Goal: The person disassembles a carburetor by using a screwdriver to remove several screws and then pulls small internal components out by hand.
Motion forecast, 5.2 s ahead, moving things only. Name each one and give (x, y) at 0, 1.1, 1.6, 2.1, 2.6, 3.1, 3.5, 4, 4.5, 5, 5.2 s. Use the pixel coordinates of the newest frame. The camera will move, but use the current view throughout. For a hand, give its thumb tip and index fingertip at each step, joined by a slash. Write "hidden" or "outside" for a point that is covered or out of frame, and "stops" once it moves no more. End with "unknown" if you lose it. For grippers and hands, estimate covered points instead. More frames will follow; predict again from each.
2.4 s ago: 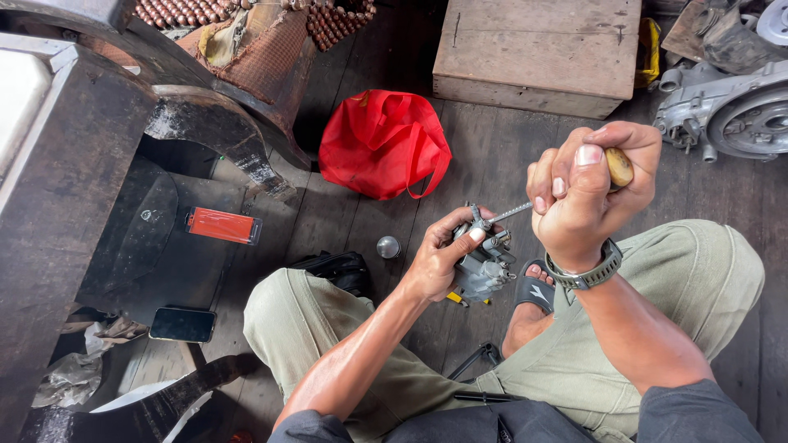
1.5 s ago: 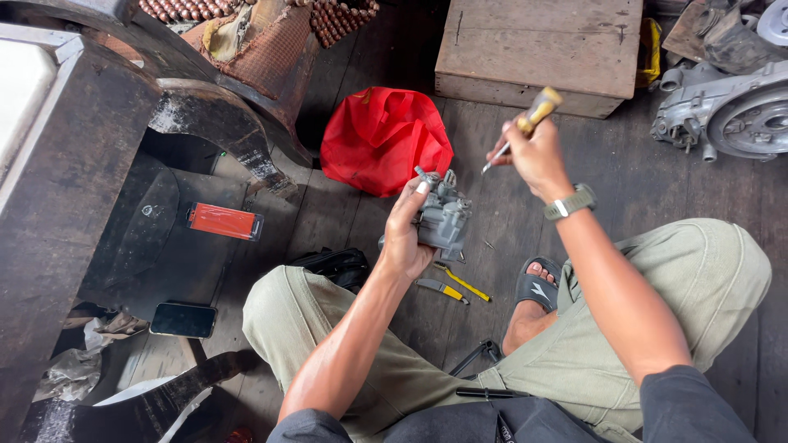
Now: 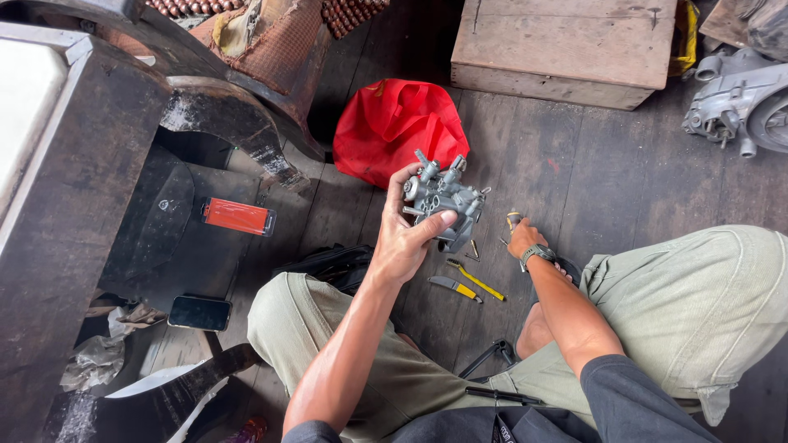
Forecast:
grey metal carburetor: (443, 204) (403, 236) (411, 230) (407, 228) (412, 228) (416, 227) (420, 220) (425, 220) (421, 216) (423, 215) (428, 215)
screwdriver with yellow and dark handle: (513, 223) (506, 239) (480, 287) stops
small brass carburetor jet: (475, 249) (475, 249) (462, 241) (427, 204) (456, 202) (347, 291) (271, 332) (243, 360) hidden hidden hidden
left hand: (453, 217)/(424, 170) (424, 256)/(389, 207) (429, 251)/(398, 204) (426, 247)/(395, 200) (427, 249)/(401, 198) (432, 245)/(405, 198) (441, 240)/(407, 189) (446, 244)/(412, 193) (435, 234)/(408, 189) (438, 237)/(413, 187) (439, 237)/(414, 186)
right hand: (515, 244)/(525, 229) (496, 235)/(494, 232) (472, 249)/(476, 237) (456, 171)/(457, 151) (477, 178)/(500, 161) (423, 233)/(437, 231) (416, 226)/(428, 223) (417, 224)/(426, 222) (412, 230)/(418, 230) (420, 230)/(421, 230) (427, 230)/(422, 226)

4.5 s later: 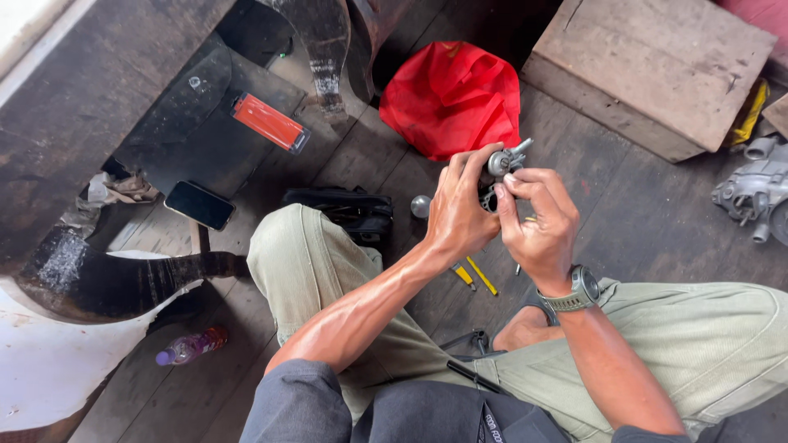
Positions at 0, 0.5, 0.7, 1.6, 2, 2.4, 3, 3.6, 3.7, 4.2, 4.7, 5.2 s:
grey metal carburetor: (501, 176) (501, 177) (505, 178) (519, 172) (513, 170) (519, 171) (540, 179) (541, 183) stops
screwdriver with yellow and dark handle: (517, 268) (517, 268) (517, 268) (517, 268) (536, 229) (603, 161) (729, 144) (650, 160) (644, 161) (642, 160) (652, 144) (643, 154)
left hand: (507, 199)/(499, 145) (507, 203)/(503, 145) (507, 204)/(504, 144) (519, 202)/(520, 139) (541, 197)/(513, 136) (506, 162)/(518, 126) (562, 220)/(542, 135) (567, 227)/(547, 143) stops
right hand: (500, 183)/(506, 185) (505, 186)/(508, 186) (512, 188)/(511, 182) (534, 208)/(546, 209) (519, 247)/(527, 246) (561, 185)/(563, 191) (665, 159)/(666, 151) (599, 178)/(614, 172) (594, 178)/(605, 175) (563, 182)/(587, 180) (585, 175)/(589, 163) (567, 180)/(588, 179)

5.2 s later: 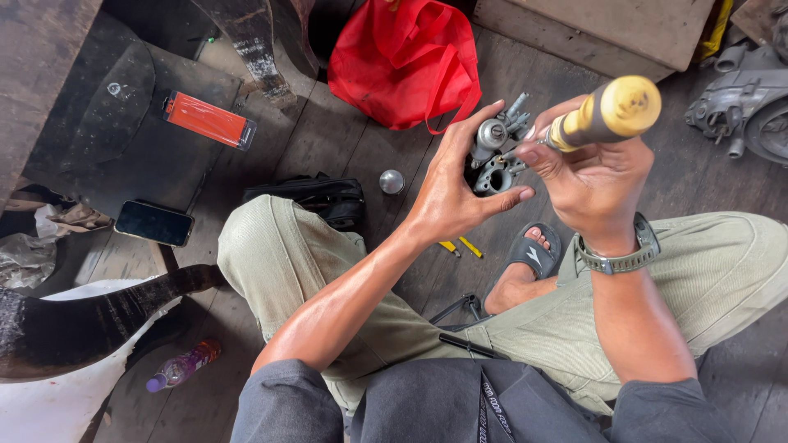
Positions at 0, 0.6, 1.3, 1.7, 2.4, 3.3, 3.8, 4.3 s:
grey metal carburetor: (497, 151) (496, 147) (489, 147) (489, 149) (496, 141) (503, 135) (510, 139) (524, 130)
screwdriver with yellow and dark handle: (574, 128) (655, 81) hidden hidden hidden outside (745, 42) (677, 78)
left hand: (531, 194)/(500, 105) (531, 188)/(498, 93) (526, 189)/(492, 94) (523, 184)/(493, 99) (520, 178)/(498, 96) (529, 176)/(507, 85) (536, 180)/(516, 85) (553, 173)/(530, 76)
right hand: (520, 143)/(543, 138) (534, 130)/(527, 119) (525, 129)/(519, 125) (519, 129)/(517, 125) (535, 115)/(519, 123) (539, 114)/(526, 107) (537, 126)/(540, 115) (562, 115)/(557, 106)

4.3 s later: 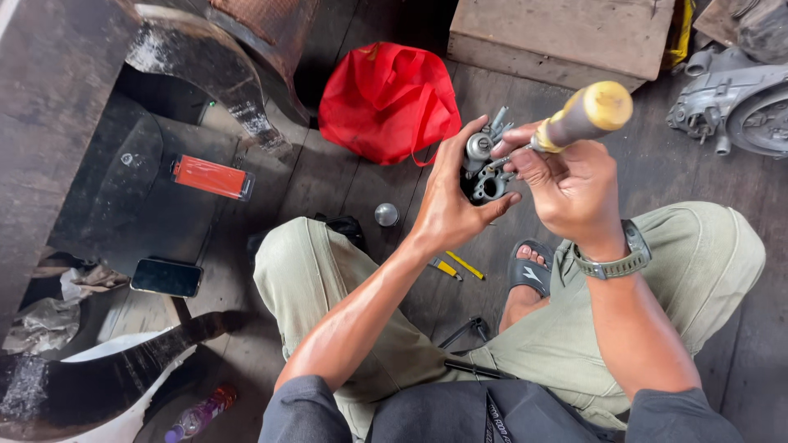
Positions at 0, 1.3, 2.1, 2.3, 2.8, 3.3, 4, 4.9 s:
screwdriver with yellow and dark handle: (555, 133) (548, 133) (543, 140) (542, 141) (548, 140) (539, 132) (548, 142) (543, 147)
right hand: (511, 149)/(507, 141) (508, 146)/(504, 148) (505, 150)/(503, 157) stops

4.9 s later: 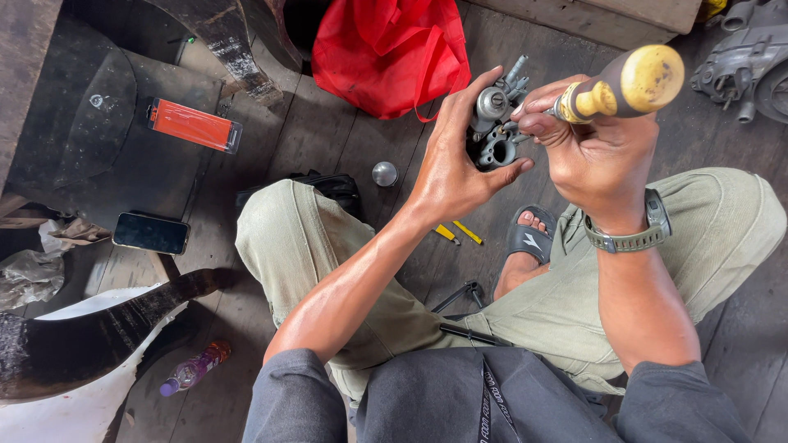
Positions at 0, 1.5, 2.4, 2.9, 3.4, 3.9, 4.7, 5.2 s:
grey metal carburetor: (496, 123) (498, 123) (494, 119) (492, 117) (488, 116) (486, 118) (490, 117) (482, 113)
screwdriver with yellow and dark handle: (580, 101) (592, 101) (588, 95) (577, 92) (594, 92) (600, 89) (603, 97) (597, 95)
left hand: (533, 164)/(500, 73) (533, 166)/(500, 73) (534, 160)/(493, 69) (536, 159)/(490, 65) (533, 154)/(483, 64) (531, 155)/(482, 66) (534, 155)/(487, 64) (528, 150)/(471, 71)
right hand: (525, 107)/(534, 115) (543, 103)/(528, 120) (525, 108)/(540, 110) (531, 105)/(544, 101) (527, 107)/(537, 82) (543, 102)/(552, 96) (525, 103)/(544, 81) (525, 106)/(554, 80)

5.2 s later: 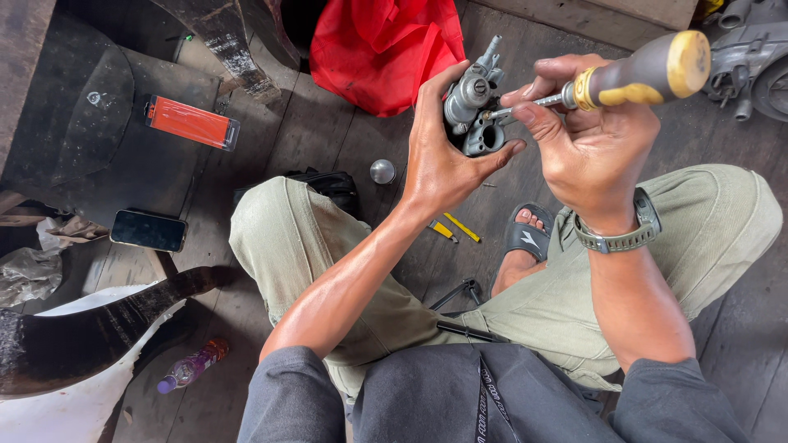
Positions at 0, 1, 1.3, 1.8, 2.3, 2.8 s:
grey metal carburetor: (477, 107) (473, 106) (471, 103) (474, 104) (482, 86) (488, 82)
screwdriver with yellow and dark handle: (590, 89) (561, 85) (539, 77) (572, 76) (561, 54) (515, 79)
left hand: (522, 145)/(466, 65) (527, 147)/(460, 71) (521, 139)/(458, 68) (525, 143)/(462, 68) (447, 99)/(507, 69) (475, 90)/(515, 93)
right hand: (519, 100)/(548, 73) (510, 101)/(514, 104) (505, 104)/(522, 81) (512, 87)/(523, 86) (533, 76)/(529, 74) (497, 97)/(495, 99)

